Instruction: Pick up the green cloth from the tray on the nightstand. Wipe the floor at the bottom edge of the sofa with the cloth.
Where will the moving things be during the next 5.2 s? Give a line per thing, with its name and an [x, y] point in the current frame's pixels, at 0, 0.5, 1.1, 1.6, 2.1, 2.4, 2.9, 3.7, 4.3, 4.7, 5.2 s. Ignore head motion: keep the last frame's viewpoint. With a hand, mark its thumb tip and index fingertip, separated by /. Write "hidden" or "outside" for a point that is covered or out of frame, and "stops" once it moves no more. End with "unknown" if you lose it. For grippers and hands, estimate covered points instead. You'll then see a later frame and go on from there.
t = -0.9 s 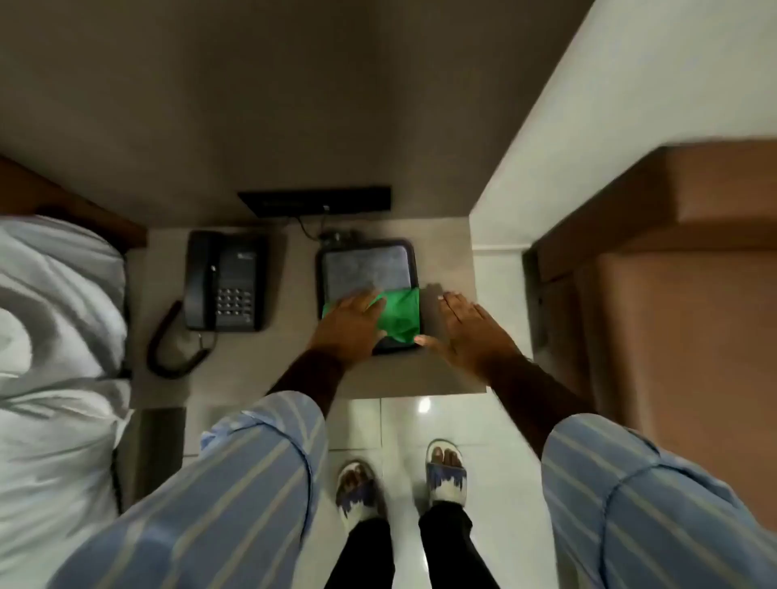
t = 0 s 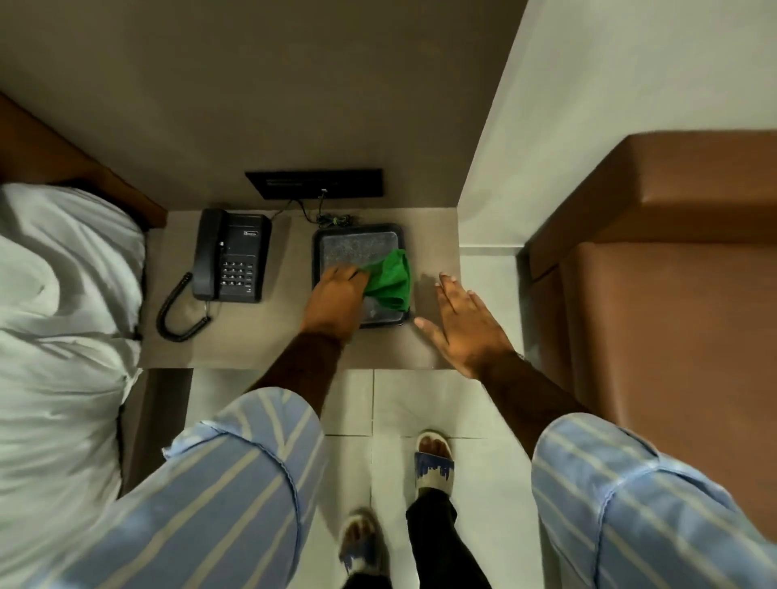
green cloth: [384, 281] [440, 439] outside [547, 546] outside [569, 556] outside outside [555, 535] outside outside
left hand: [364, 295]/[364, 275] [406, 450]/[411, 423] outside/[529, 585] [549, 541]/[543, 528] [564, 588]/[563, 585] [574, 585]/[572, 565] outside outside [558, 542]/[554, 530] [560, 587]/[556, 576] outside
right hand: [419, 315]/[439, 281] [487, 522]/[513, 440] outside outside stops

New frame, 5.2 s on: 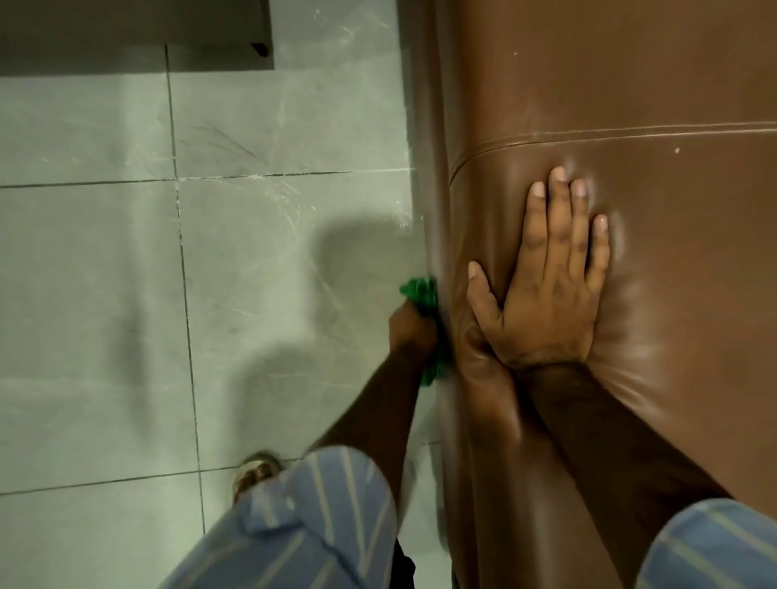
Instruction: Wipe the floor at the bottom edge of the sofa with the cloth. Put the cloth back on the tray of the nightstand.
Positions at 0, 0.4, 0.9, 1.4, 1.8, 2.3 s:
green cloth: [425, 318] [433, 349] [306, 282] outside outside outside
left hand: [434, 314]/[433, 310] [435, 373]/[436, 362] [272, 328]/[287, 303] outside outside outside
right hand: [481, 255]/[552, 186] [482, 255]/[554, 184] [396, 263]/[471, 190] unknown

